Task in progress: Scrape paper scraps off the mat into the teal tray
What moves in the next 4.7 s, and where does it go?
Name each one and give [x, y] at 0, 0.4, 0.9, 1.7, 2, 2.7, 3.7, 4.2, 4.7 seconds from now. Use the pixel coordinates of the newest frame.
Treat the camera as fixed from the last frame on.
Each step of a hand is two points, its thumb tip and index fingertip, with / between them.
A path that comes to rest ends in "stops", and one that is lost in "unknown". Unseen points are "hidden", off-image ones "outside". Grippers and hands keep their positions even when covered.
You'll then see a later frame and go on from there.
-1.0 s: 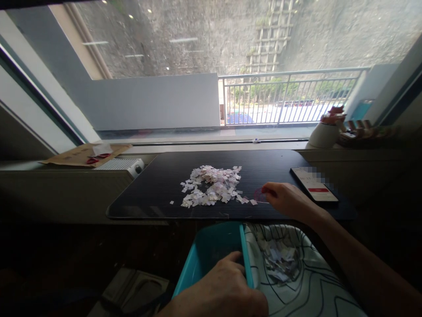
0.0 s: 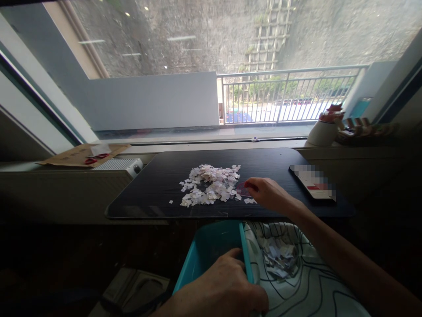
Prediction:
translucent pink scraper: [243, 188] [248, 190] [248, 191] [257, 194] [261, 196] [263, 206] [255, 209] [263, 212] [242, 187]
right hand: [252, 187]/[247, 190] [256, 188]/[252, 191] [254, 191]/[249, 194] [267, 194]/[261, 196] [272, 196]/[265, 198] [271, 204]/[266, 205] [263, 208]/[257, 210] [268, 209]/[262, 211] [251, 186]/[244, 188]

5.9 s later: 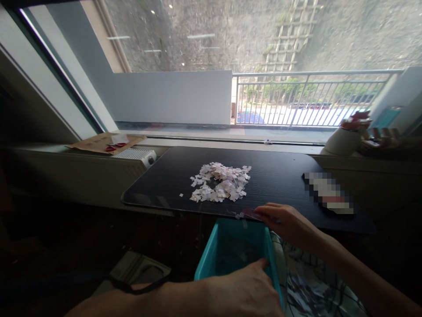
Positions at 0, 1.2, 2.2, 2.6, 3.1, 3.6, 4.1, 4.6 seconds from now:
teal plastic tray: [240, 260] [238, 259] [229, 259] [227, 257] [221, 252] [220, 251] [224, 255] [223, 257]
white bin with black line pattern: [315, 282] [312, 279] [306, 277] [305, 277] [302, 277] [304, 278] [299, 271] [304, 278]
translucent pink scraper: [250, 213] [257, 212] [259, 193] [265, 194] [278, 208] [284, 216] [250, 188] [267, 197]
left hand: outside outside outside outside outside/[259, 309] outside/[262, 306] [262, 315]/[258, 311] outside
right hand: [260, 212]/[252, 211] [265, 213]/[260, 212] [263, 192]/[259, 194] [271, 193]/[266, 196] [283, 203]/[278, 208] [294, 214]/[290, 220] [258, 189]/[255, 193] [274, 194]/[269, 198]

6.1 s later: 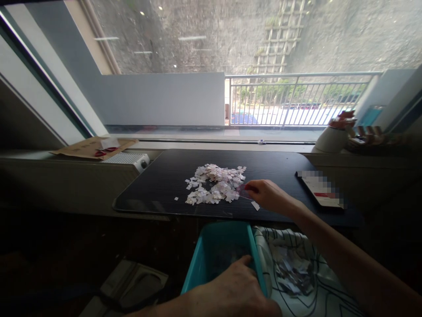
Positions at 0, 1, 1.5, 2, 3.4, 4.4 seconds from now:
teal plastic tray: [224, 259] [223, 254] [222, 254] [230, 261] [236, 257] [234, 259]
white bin with black line pattern: [299, 273] [305, 276] [305, 277] [305, 275] [310, 272] [309, 272]
translucent pink scraper: [243, 191] [272, 205] [274, 208] [254, 194] [251, 196] [250, 207]
left hand: outside outside/[267, 305] outside/[265, 309] outside outside outside
right hand: [251, 190]/[248, 195] [280, 205]/[273, 207] [283, 208]/[278, 209] [262, 195]/[256, 197] [260, 196]/[252, 198] [259, 207]/[253, 209]

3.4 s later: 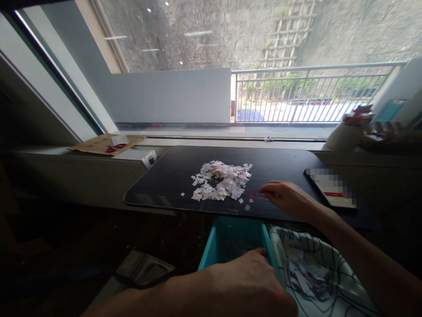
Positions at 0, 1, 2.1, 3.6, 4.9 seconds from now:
translucent pink scraper: [256, 194] [255, 205] [251, 198] [265, 190] [262, 196]
right hand: [265, 194]/[257, 195] [264, 205]/[258, 207] [257, 197]/[252, 202] [271, 191]/[269, 197] [270, 197]/[264, 200]

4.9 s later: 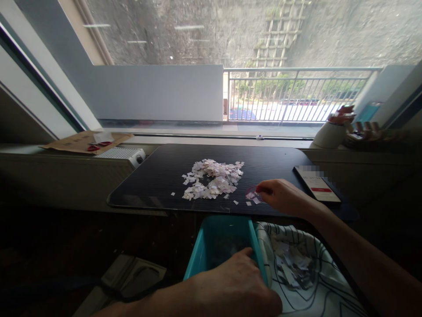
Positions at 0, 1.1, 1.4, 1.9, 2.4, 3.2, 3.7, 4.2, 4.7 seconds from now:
teal plastic tray: [226, 253] [213, 248] [216, 255] [222, 252] [224, 255] stops
white bin with black line pattern: [303, 269] [294, 267] [297, 266] [297, 263] [293, 263] [293, 263] [294, 266] stops
translucent pink scraper: [254, 193] [258, 192] [269, 211] [249, 199] [233, 191] [238, 186] [244, 187] [241, 189] [240, 188]
left hand: outside outside/[254, 290] [272, 308]/[255, 276] outside/[256, 310] [261, 313]/[258, 314] [262, 313]/[258, 313] unknown
right hand: [261, 194]/[255, 197] [265, 191]/[259, 191] [277, 209]/[270, 214] [259, 199]/[253, 200] [240, 194]/[236, 196] [248, 186]/[243, 188] stops

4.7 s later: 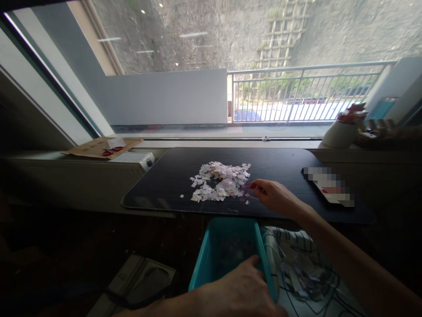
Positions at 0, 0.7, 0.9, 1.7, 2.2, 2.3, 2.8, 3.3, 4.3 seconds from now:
translucent pink scraper: [247, 189] [243, 194] [246, 200] [254, 199] [250, 199] [256, 203] [271, 196] [287, 208] [268, 199]
left hand: outside outside outside outside outside outside outside/[268, 311] outside/[271, 305] outside
right hand: [256, 189]/[251, 192] [253, 193]/[248, 195] [254, 198]/[249, 202] [261, 196]/[256, 199] [260, 196]/[254, 200] [264, 199]/[259, 203] [278, 194]/[272, 196] [298, 204]/[294, 209] [276, 197]/[272, 199]

